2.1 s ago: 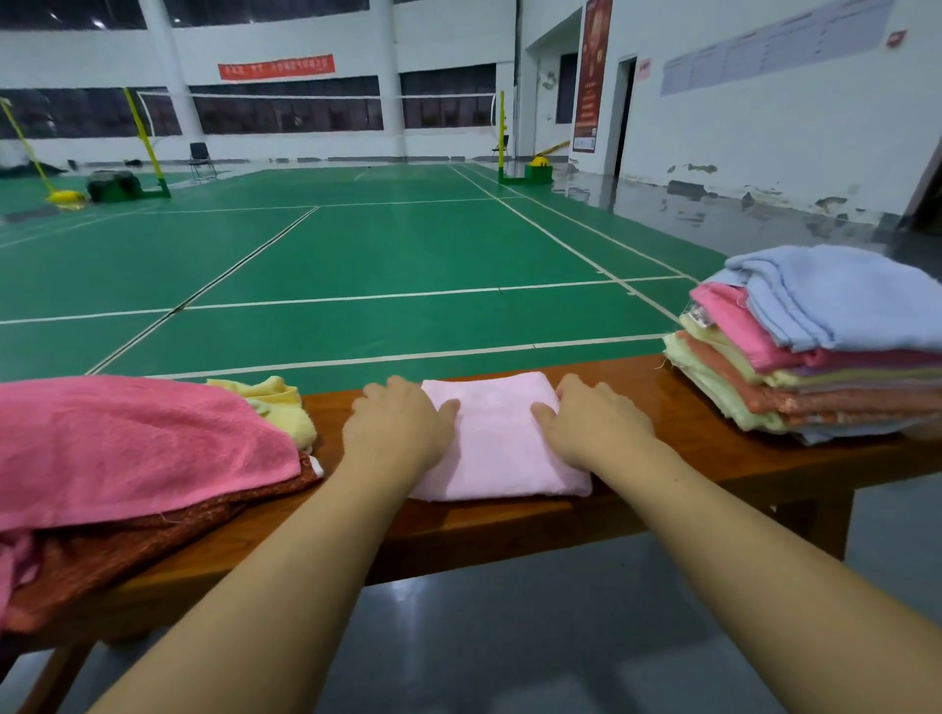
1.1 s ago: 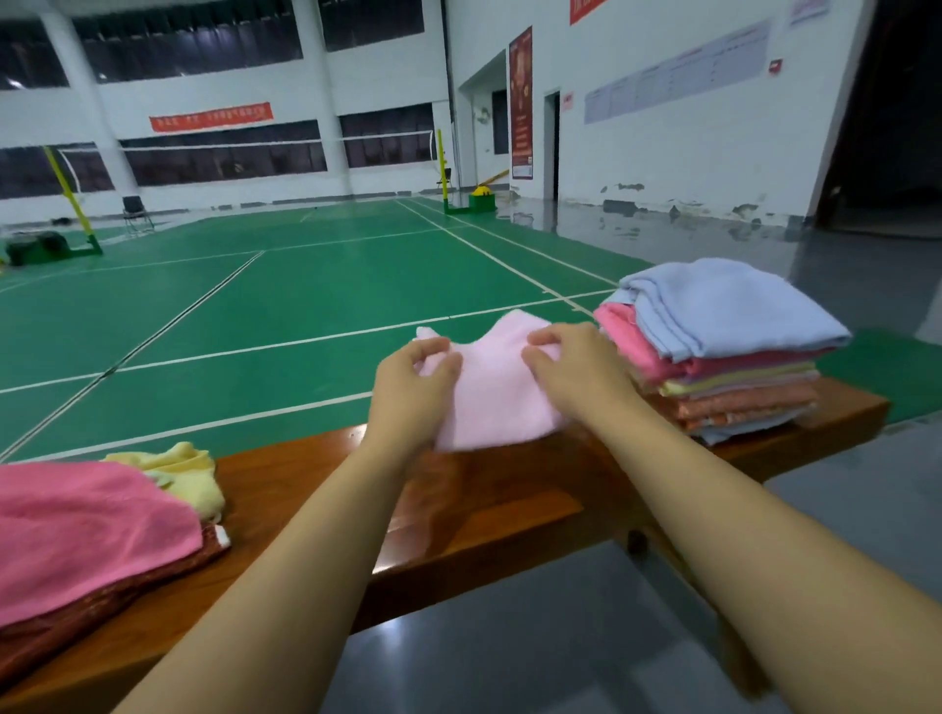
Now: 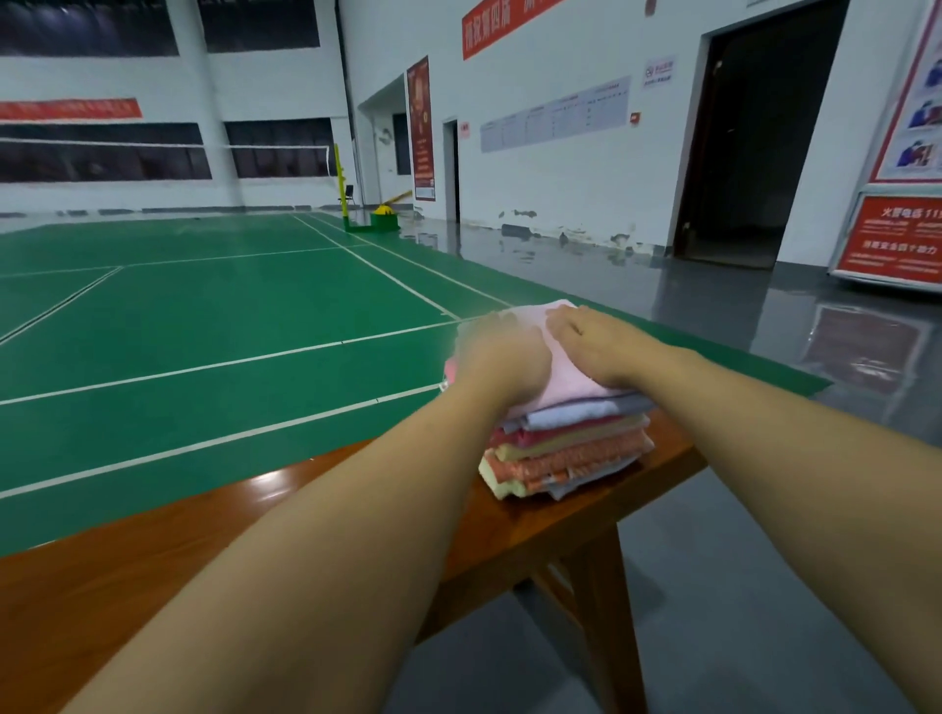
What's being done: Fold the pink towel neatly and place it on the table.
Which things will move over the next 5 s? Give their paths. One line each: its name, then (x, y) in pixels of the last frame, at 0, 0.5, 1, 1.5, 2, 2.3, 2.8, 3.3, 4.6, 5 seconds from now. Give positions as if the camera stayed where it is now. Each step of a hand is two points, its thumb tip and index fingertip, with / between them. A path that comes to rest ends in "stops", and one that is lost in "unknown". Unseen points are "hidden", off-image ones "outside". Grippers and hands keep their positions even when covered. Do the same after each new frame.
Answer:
pale pink towel: (559, 368) (425, 370) stops
left hand: (525, 328)/(502, 326) (311, 334)/(283, 307) outside outside outside (92, 545)/(91, 571) (121, 557)/(117, 563) (73, 571)/(10, 602) outside outside
right hand: (555, 320)/(550, 326) (346, 323)/(350, 293) outside outside outside (168, 521)/(190, 510) (315, 450)/(350, 438) (274, 496)/(307, 480) (283, 433)/(365, 424) (319, 405)/(379, 409)

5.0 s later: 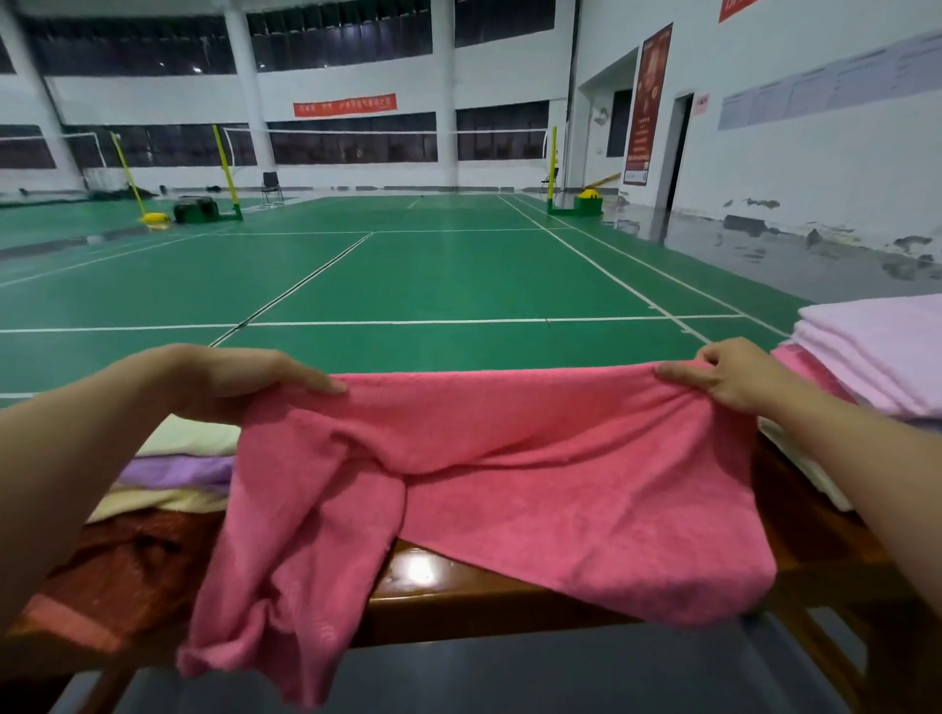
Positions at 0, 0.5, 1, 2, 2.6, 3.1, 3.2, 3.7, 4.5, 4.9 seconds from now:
bright pink towel: (471, 478) (464, 481) (479, 489) (446, 489) (458, 494) (461, 493) (459, 492) (457, 493) (481, 505) (523, 540)
left hand: (338, 400)/(332, 414) (319, 353)/(244, 367) (402, 459)/(373, 466) (582, 498)/(570, 492) (792, 519)/(734, 490) (800, 536)/(745, 514) (810, 548)/(738, 504) (720, 471)/(721, 497) (733, 348)/(776, 380) (548, 368)/(567, 400)
right hand: (651, 369)/(706, 386) (629, 368)/(662, 380) (608, 452)/(632, 434) (680, 448)/(684, 420) (680, 425)/(717, 438) (668, 399)/(693, 420) (675, 405)/(702, 426) (678, 367)/(680, 362) (719, 291)/(740, 280) (524, 320)/(547, 300)

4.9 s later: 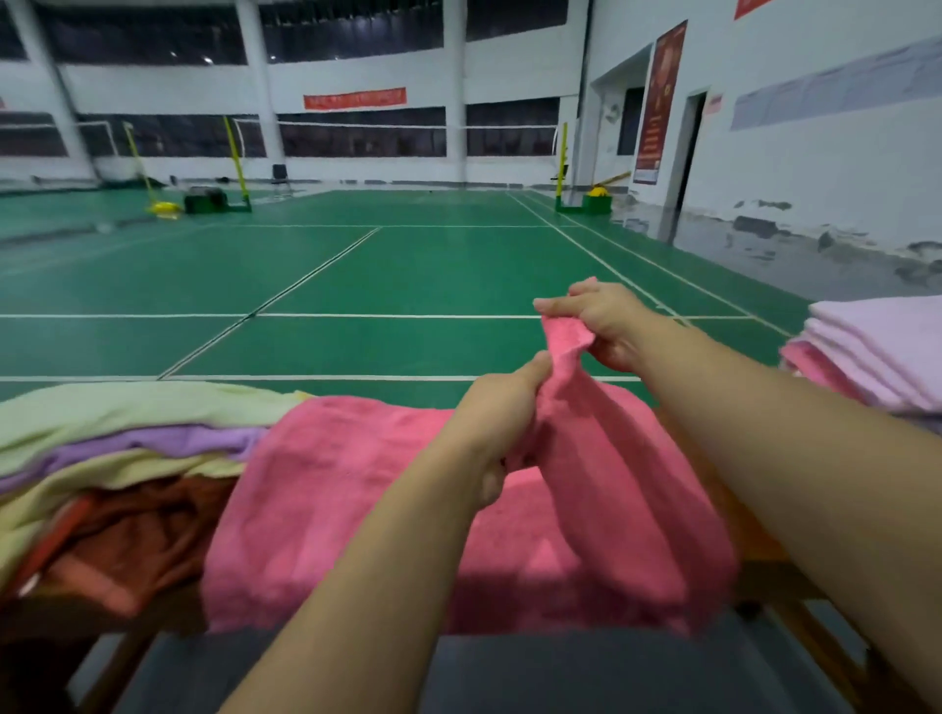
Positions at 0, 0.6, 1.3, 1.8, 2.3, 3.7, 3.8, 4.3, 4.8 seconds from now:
bright pink towel: (530, 523) (397, 548) (378, 524) (423, 518) (430, 514) (522, 494) (523, 493) (558, 508) (556, 517)
left hand: (557, 357)/(576, 388) (231, 495)/(230, 549) (271, 432)/(228, 467) (285, 431)/(245, 461) (275, 384)/(280, 425) (438, 426)/(408, 442) (484, 472)/(445, 475) (539, 446)/(498, 419) (550, 450)/(556, 413)
right hand: (534, 311)/(556, 293) (260, 371)/(331, 358) (400, 373)/(416, 368) (555, 468)/(600, 479) (562, 439)/(577, 452) (587, 428)/(587, 415) (565, 449)/(558, 443) (584, 487)/(608, 473) (561, 463)/(549, 430)

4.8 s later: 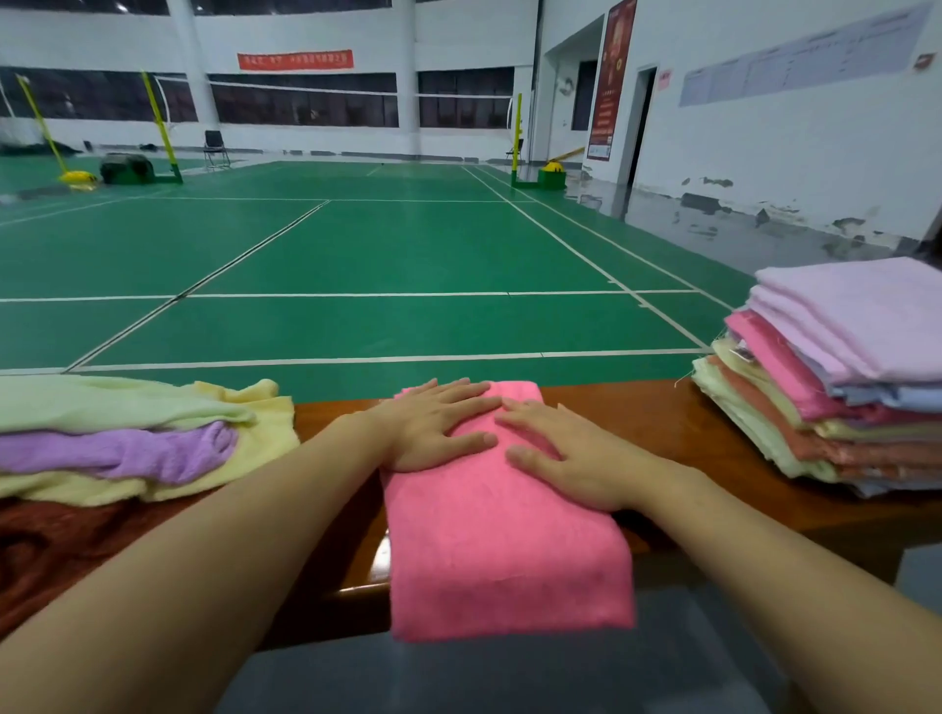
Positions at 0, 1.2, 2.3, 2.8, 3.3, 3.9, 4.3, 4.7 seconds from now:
bright pink towel: (500, 508) (490, 498) (492, 468) (498, 482) (513, 460) (576, 373) (907, 253) outside
left hand: (493, 436)/(501, 395) (437, 401)/(403, 416) (449, 393)/(437, 352) (516, 441)/(470, 514) (467, 405)/(416, 431) (527, 329)/(527, 359) (812, 227)/(789, 264) (894, 245)/(858, 229)
right hand: (504, 451)/(493, 414) (538, 415)/(562, 429) (526, 426)/(557, 367) (517, 437)/(516, 430) (536, 429)/(560, 414) (628, 327)/(612, 310) outside/(925, 213) (931, 241)/(905, 245)

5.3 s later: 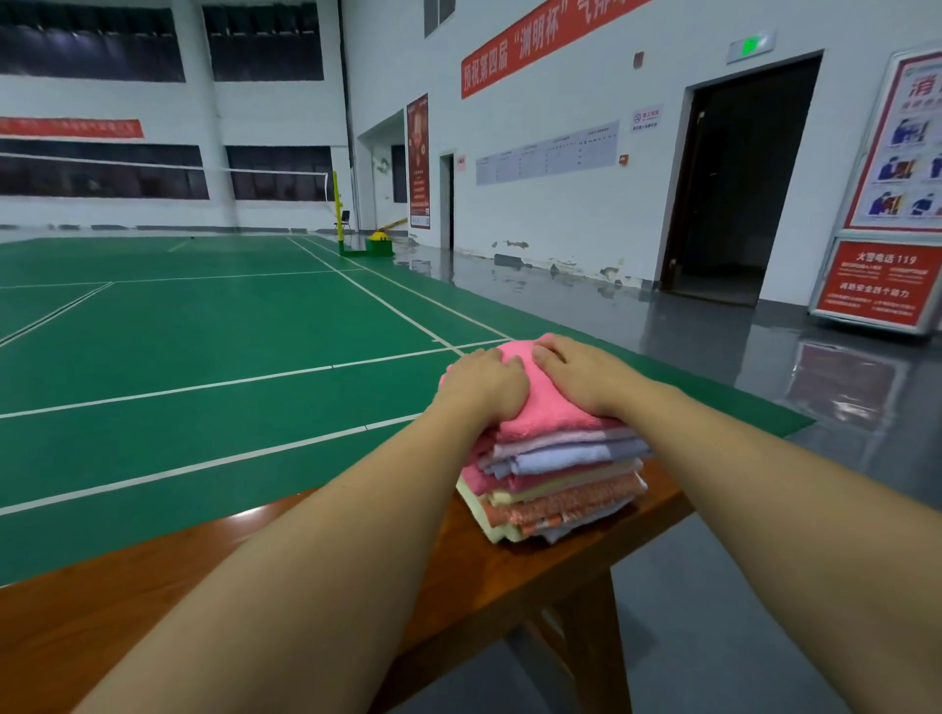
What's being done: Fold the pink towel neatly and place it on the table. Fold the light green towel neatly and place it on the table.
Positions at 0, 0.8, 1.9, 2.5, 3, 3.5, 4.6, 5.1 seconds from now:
bright pink towel: (545, 397) (555, 365) stops
light green towel: outside outside hidden (150, 677) (154, 676) (68, 710) outside outside
left hand: (510, 358)/(495, 359) (135, 422)/(118, 401) outside (90, 572)/(91, 565) (114, 559)/(102, 563) (46, 477)/(68, 447) outside outside
right hand: (535, 349)/(533, 349) (191, 399)/(214, 370) outside (340, 478)/(372, 516) (312, 542)/(328, 542) (100, 475)/(140, 465) (232, 441)/(332, 452) (273, 331)/(317, 355)

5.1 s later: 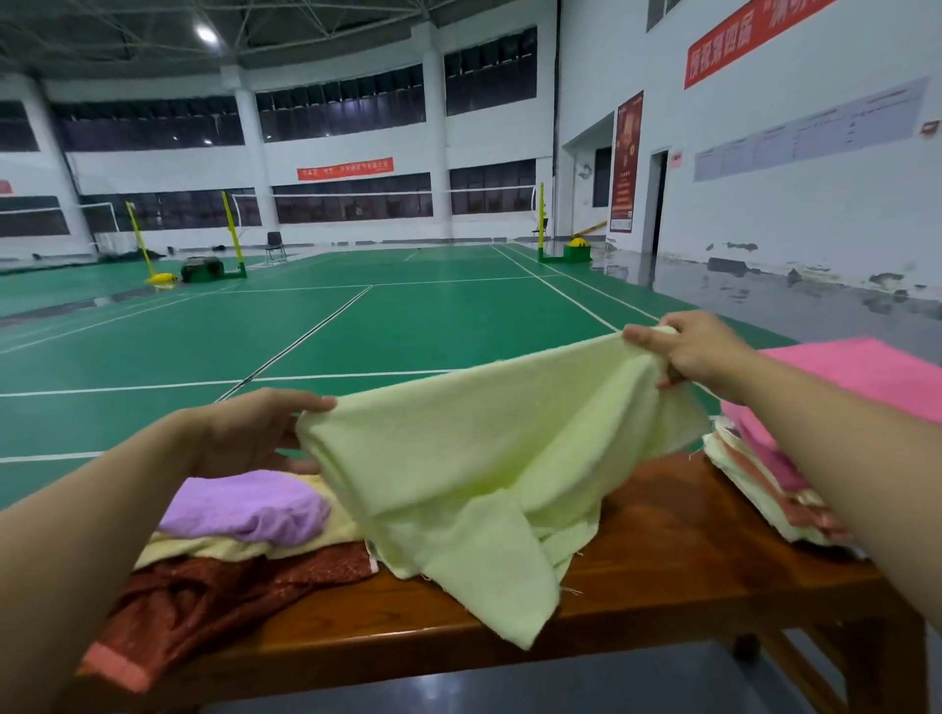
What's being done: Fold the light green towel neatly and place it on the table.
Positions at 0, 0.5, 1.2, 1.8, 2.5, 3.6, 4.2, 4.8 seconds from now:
light green towel: (493, 464) (488, 351) (480, 454) (469, 417) (439, 513) (462, 573) (466, 555) (476, 553)
left hand: (338, 420)/(348, 427) (306, 247)/(269, 283) (263, 327)/(198, 360) (322, 289)/(274, 317) (266, 559)/(282, 508) (434, 567)/(368, 625) (728, 529)/(732, 522) (732, 527)/(688, 515)
right hand: (622, 330)/(650, 351) (671, 253)/(704, 300) (718, 304)/(758, 348) (620, 284)/(652, 316) (665, 491)/(715, 554) (714, 546)/(765, 607) (642, 438)/(663, 454) (624, 452)/(658, 453)

